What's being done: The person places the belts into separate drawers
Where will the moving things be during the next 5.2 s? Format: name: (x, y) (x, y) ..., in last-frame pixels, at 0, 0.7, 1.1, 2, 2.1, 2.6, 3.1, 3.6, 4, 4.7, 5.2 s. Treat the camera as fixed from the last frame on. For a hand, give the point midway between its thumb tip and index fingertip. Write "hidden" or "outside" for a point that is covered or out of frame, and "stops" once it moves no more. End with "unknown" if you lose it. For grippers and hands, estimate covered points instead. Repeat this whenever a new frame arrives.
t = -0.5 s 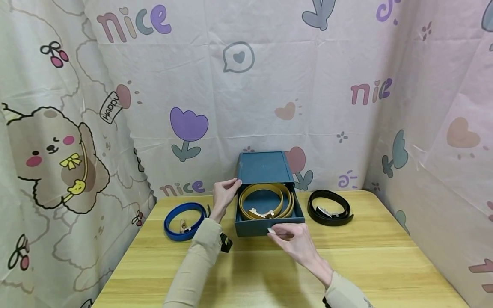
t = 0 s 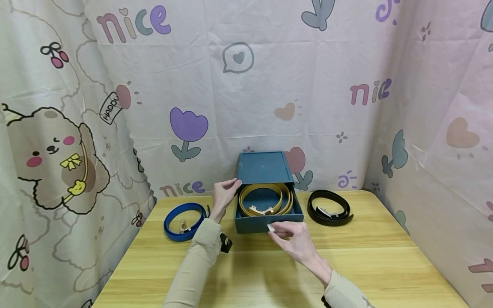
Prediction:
teal drawer with white pull tab: (269, 210) (267, 205) (267, 203) (266, 198) (266, 198) (266, 196) (266, 195) stops
coiled yellow belt: (266, 200) (265, 197) (265, 193) (265, 189) (265, 189) (265, 187) (266, 186) (266, 186) (266, 185) hidden hidden
right hand: (265, 233) (265, 227) (262, 221) (262, 211) (262, 210) (262, 207) (262, 204) (262, 203) (261, 202) (262, 200) (261, 198)

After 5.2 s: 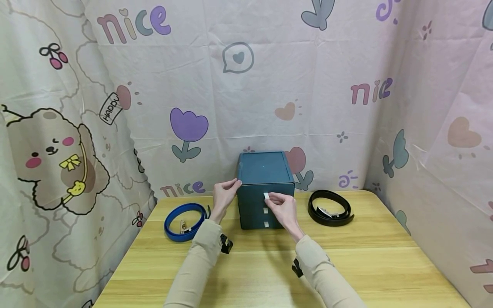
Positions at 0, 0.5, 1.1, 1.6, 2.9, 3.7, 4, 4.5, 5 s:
right hand: (262, 198) (261, 197) (261, 197) (261, 197) (261, 212) (260, 214) stops

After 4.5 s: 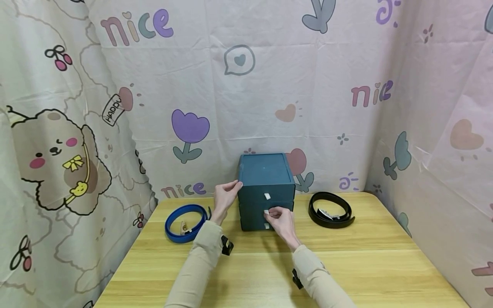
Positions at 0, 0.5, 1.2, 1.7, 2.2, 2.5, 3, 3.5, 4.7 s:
teal drawer with white pull tab: (267, 210) (266, 211) (266, 212) (266, 214) (266, 214) (266, 215) (266, 217) (267, 218) (267, 220)
right hand: (261, 216) (262, 217) (261, 220) (262, 223) (262, 225) (262, 227) (262, 230) (262, 234) (262, 239)

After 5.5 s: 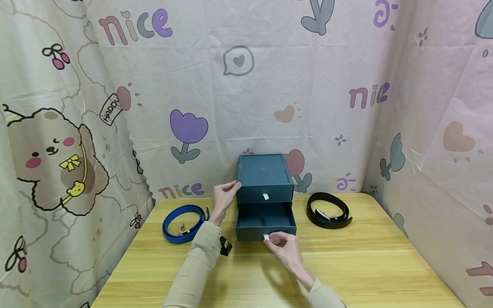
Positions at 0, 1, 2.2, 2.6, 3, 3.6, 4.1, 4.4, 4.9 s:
right hand: (261, 244) (261, 249) (264, 255) (265, 257) (265, 258) (267, 257) (279, 245) (291, 233) (316, 215)

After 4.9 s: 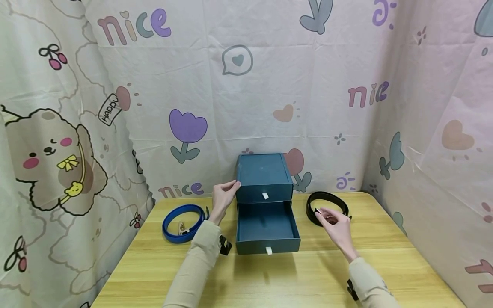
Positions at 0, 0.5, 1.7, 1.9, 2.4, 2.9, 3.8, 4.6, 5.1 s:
right hand: (315, 214) (326, 216) (323, 225) (324, 226) (324, 228) (320, 232) (322, 231) (321, 229) (323, 226)

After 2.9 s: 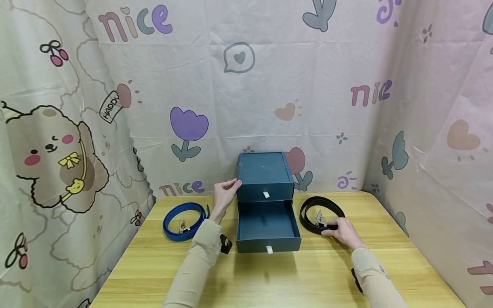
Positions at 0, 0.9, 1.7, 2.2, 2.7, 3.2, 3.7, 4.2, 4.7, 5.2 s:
coiled black belt: (322, 215) (323, 216) (324, 215) (324, 215) (323, 211) (323, 209) (323, 207) (320, 206) (317, 208) (304, 214)
right hand: (321, 231) (323, 231) (322, 228) (324, 226) (323, 223) (325, 220) (326, 218) (326, 217) (323, 219) (310, 224)

